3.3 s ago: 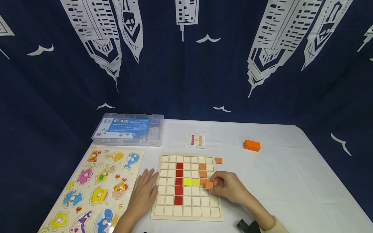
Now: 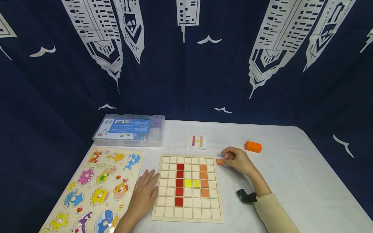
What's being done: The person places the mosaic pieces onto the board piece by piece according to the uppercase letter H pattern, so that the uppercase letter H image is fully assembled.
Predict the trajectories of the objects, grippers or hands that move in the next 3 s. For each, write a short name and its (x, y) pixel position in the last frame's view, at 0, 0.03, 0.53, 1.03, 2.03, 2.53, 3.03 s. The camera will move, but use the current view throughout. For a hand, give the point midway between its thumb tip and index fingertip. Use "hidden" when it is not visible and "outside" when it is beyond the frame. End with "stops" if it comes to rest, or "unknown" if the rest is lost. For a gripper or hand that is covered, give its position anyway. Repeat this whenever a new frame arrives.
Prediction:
orange square mosaic tile: (220, 162) (220, 162) (220, 162) (219, 161) (222, 167) (211, 191) (207, 201)
right hand: (226, 158) (226, 158) (225, 160) (224, 163) (227, 169) (216, 193) (212, 204)

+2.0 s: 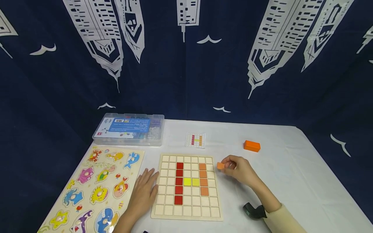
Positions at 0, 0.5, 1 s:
orange square mosaic tile: (221, 166) (210, 189) (207, 199)
right hand: (226, 168) (215, 191) (211, 202)

